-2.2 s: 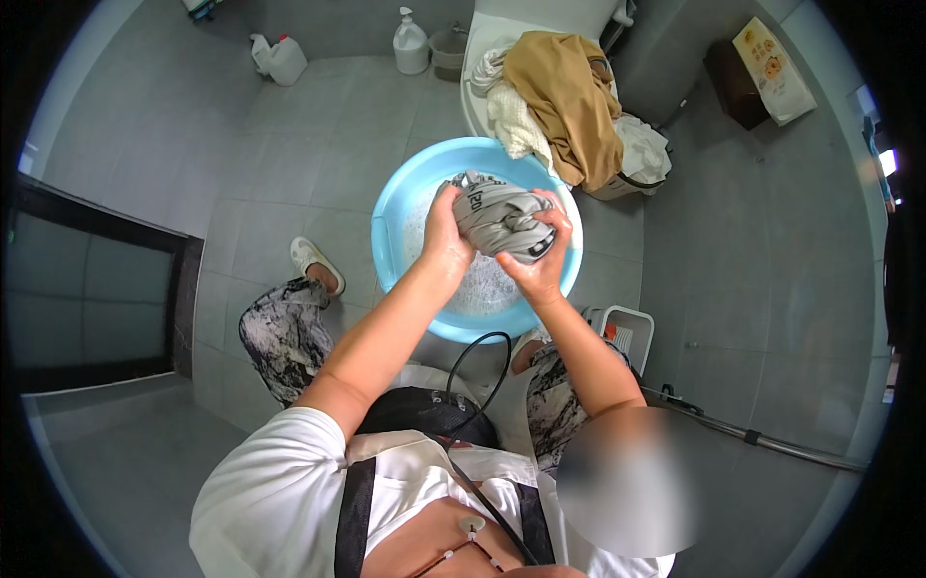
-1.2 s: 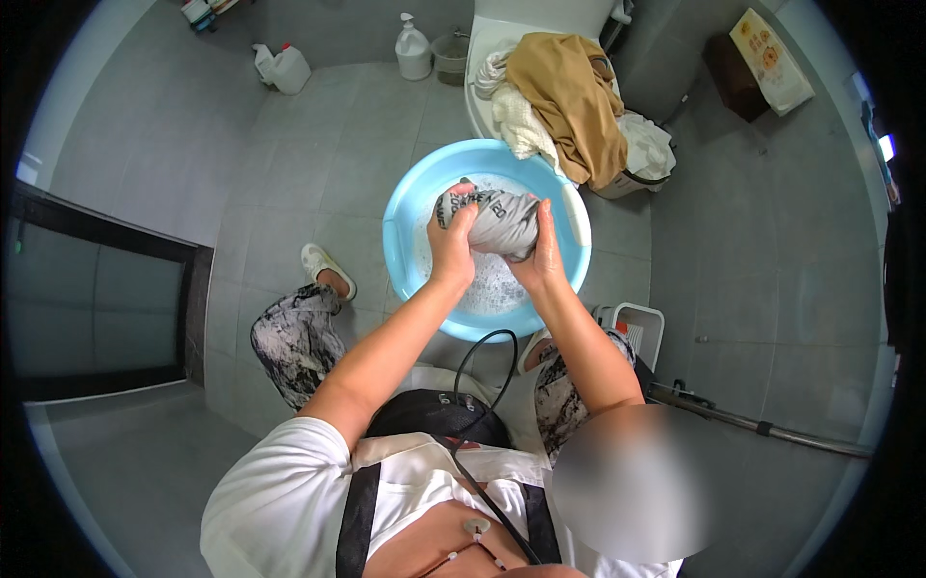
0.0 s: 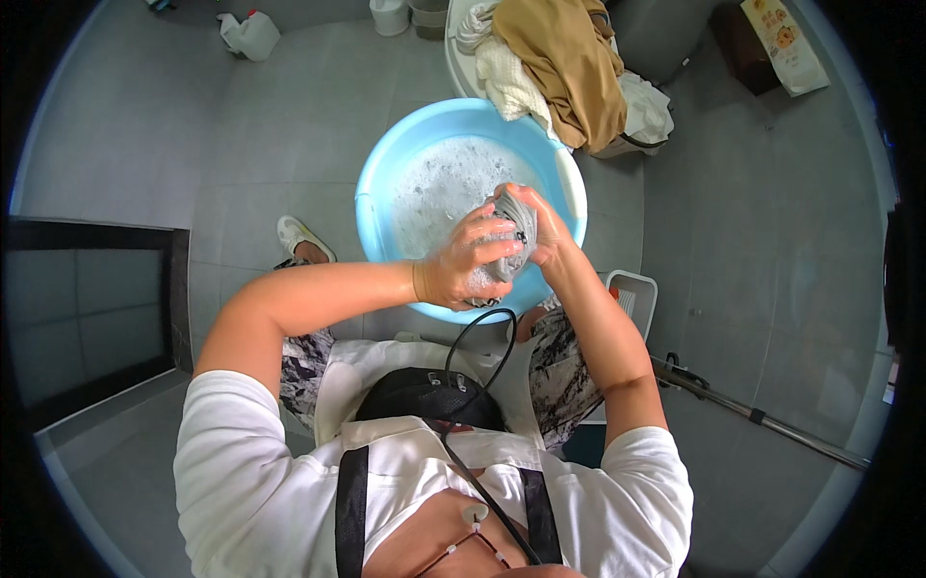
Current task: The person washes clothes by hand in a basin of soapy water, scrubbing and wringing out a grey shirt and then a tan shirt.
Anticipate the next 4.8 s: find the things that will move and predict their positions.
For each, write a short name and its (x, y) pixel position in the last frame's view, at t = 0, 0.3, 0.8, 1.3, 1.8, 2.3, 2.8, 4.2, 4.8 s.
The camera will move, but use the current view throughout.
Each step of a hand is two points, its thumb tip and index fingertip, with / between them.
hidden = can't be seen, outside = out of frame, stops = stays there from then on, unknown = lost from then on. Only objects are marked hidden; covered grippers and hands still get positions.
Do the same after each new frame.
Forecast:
grey shirt with black lettering: (508, 241) (504, 233) (496, 225) (486, 233) (483, 231) (482, 232) (518, 213) (403, 173) (363, 157)
tan shirt: (566, 65) (566, 65) (566, 65) (566, 65) (566, 65) (566, 65) (566, 65) (650, 6) (493, 207)
left hand: (498, 293)/(500, 292) (493, 280)/(501, 276) (488, 287)/(486, 285) (485, 296)/(489, 289) (475, 287)/(482, 282) (475, 287)/(480, 282) (491, 296)/(527, 259) (366, 187)/(390, 177) (326, 177)/(348, 160)
right hand: (515, 184)/(501, 193) (509, 180)/(496, 189) (497, 179)/(486, 190) (477, 193)/(474, 204) (479, 189)/(475, 199) (485, 188)/(478, 198) (542, 158)/(537, 173) (721, 10)/outside (520, 205)/(529, 170)

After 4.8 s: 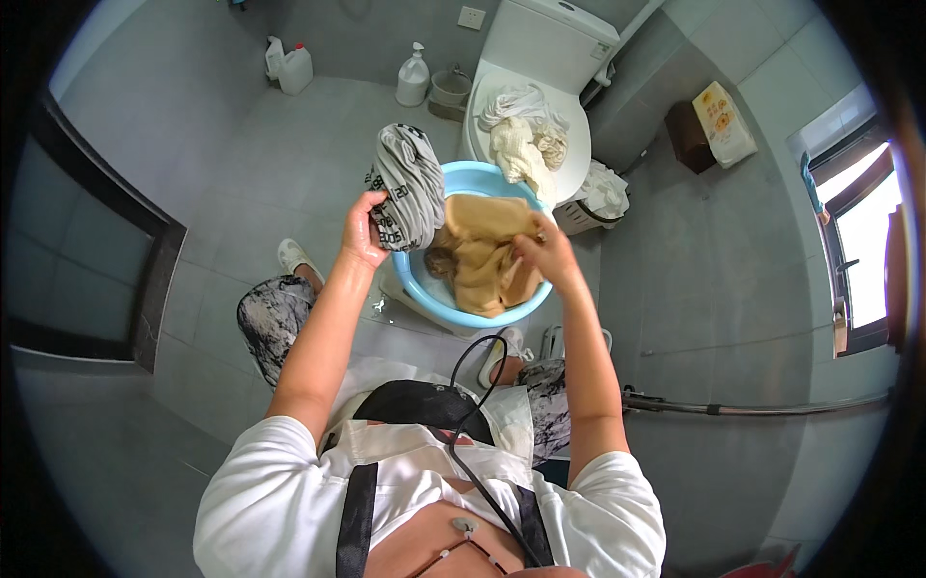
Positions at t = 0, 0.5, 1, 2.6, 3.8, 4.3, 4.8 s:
grey shirt with black lettering: (408, 186) (468, 195) (578, 215) (561, 151) stops
tan shirt: (485, 254) (465, 273) stops
beige bundled cloth: (550, 144) (550, 144) (550, 144) (523, 95) (512, 88) stops
left hand: (380, 192)/(397, 185) (434, 188)/(463, 186) (566, 189)/(564, 183) (509, 109)/(514, 91) (469, 154)/(464, 130) (492, 128)/(499, 115) (495, 142)/(503, 119)
right hand: (518, 241)/(524, 219) (539, 214)/(527, 178) (595, 231)/(605, 209) (561, 170)/(582, 152) (536, 139)/(545, 136) (523, 127)/(523, 127) (528, 123)/(532, 108)

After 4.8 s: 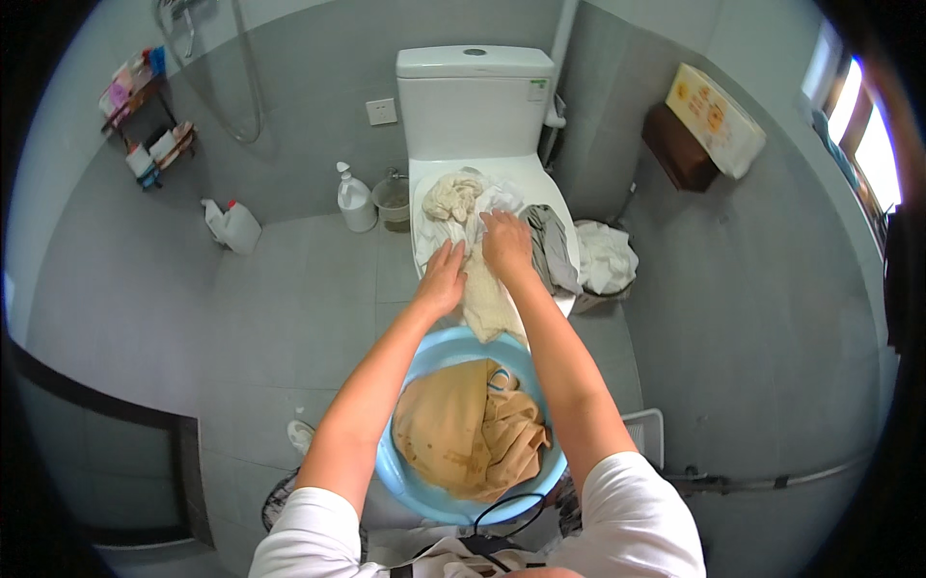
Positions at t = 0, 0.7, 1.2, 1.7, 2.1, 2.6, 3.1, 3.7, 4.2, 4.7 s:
tan shirt: (469, 431) (479, 423) (471, 406) (480, 394) (487, 385) (467, 407) (481, 425) (472, 469) (475, 414) (465, 410)
white garment: (483, 211) (466, 227) stops
left hand: (463, 274)/(462, 242) (460, 401)/(450, 367) (460, 435)/(451, 399) (457, 438)/(451, 433) (457, 423)/(456, 411) (444, 435)/(447, 420) (452, 430)/(432, 396) (439, 428)/(430, 403) (439, 415)/(432, 392) (452, 416)/(439, 388)
right hand: (493, 232)/(492, 209) (534, 340)/(538, 308) (491, 446)/(484, 403) (506, 441)/(507, 437) (501, 420)/(500, 415) (493, 406)/(492, 390) (514, 312)/(512, 317) (516, 175)/(501, 217) (475, 404)/(486, 392) (456, 422)/(469, 389)

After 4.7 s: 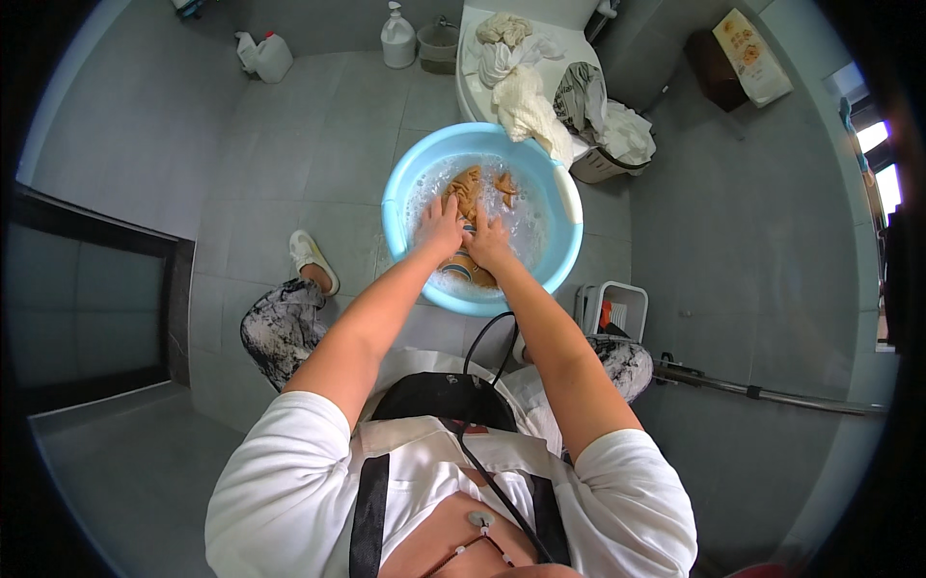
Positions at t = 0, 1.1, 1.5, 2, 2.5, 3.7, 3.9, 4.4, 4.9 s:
tan shirt: (472, 224) (484, 229) (480, 228) (484, 241) (478, 282) (479, 220) (487, 205) (506, 192) (491, 223)
left hand: (460, 223)/(452, 194) (455, 198)/(462, 207) (438, 172)/(434, 183) (470, 234)/(459, 206) (470, 232)/(468, 220) (439, 143)/(458, 143) (465, 130)/(489, 129) (449, 167)/(462, 179) (444, 201)/(449, 195)
right hand: (462, 232)/(479, 204) (489, 193)/(498, 190) (476, 231)/(470, 224) (485, 243)/(507, 211) (488, 251)/(491, 242) (539, 232)/(540, 219) (504, 234)/(510, 200) (550, 160)/(548, 152) (537, 216)/(527, 183)

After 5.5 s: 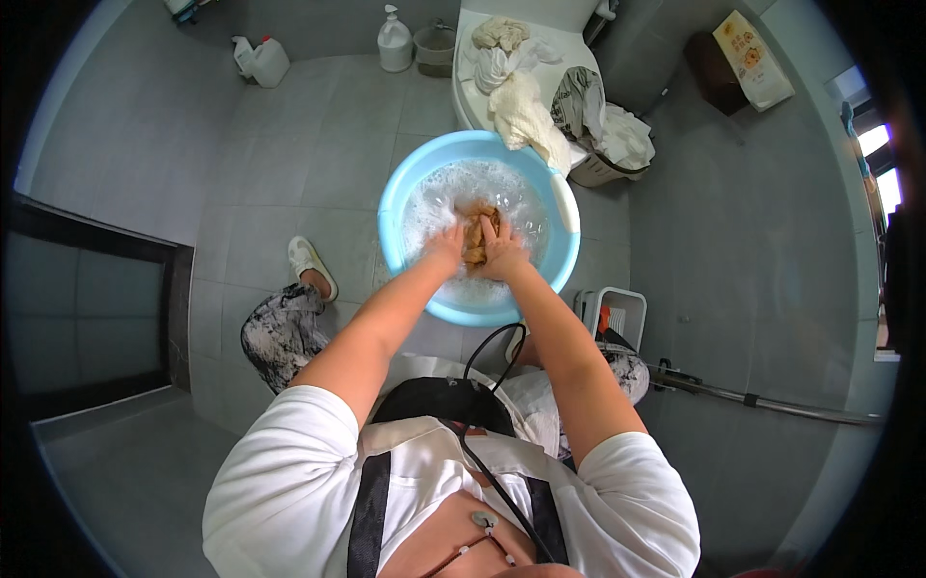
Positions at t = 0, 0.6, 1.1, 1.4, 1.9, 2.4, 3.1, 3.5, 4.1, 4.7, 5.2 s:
tan shirt: (476, 236) (500, 263) (489, 226) (487, 233) (480, 258) (483, 239) (490, 208) (493, 209) (488, 211) (477, 226) (507, 218)
left hand: (451, 263)/(461, 226) (451, 236)/(450, 227) (451, 203)/(443, 205) (469, 206)/(450, 186) (468, 240)/(463, 240) (471, 242)/(464, 247) (439, 228)/(434, 225) (454, 219)/(435, 174) (442, 157)/(456, 145) (476, 175)/(478, 161) (431, 211)/(436, 200)
right hand: (478, 276)/(486, 216) (497, 240)/(499, 241) (490, 222)/(478, 207) (496, 270)/(480, 254) (481, 242)/(491, 230) (489, 248)/(493, 244) (527, 181)/(517, 179) (549, 143)/(535, 142) (564, 133)/(552, 133) (490, 197)/(502, 183) (560, 172)/(563, 162)

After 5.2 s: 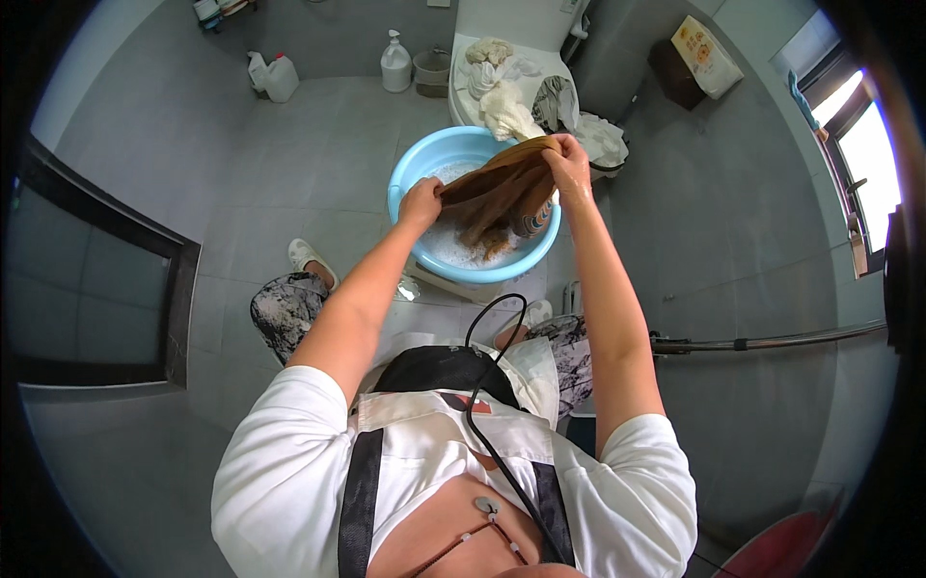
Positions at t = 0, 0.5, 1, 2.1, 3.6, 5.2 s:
tan shirt: (501, 195) (488, 187) (479, 191) (496, 184) (481, 206) (475, 205)
left hand: (435, 195)/(439, 187) (422, 130)/(433, 126) (447, 124)/(460, 139) (439, 135)/(444, 140) (451, 197)/(452, 182) (436, 197)/(438, 194)
right hand: (543, 150)/(545, 143) (556, 181)/(550, 161) (502, 195)/(512, 181) (574, 138)/(566, 138) (511, 222)/(510, 192) (517, 214)/(509, 215)

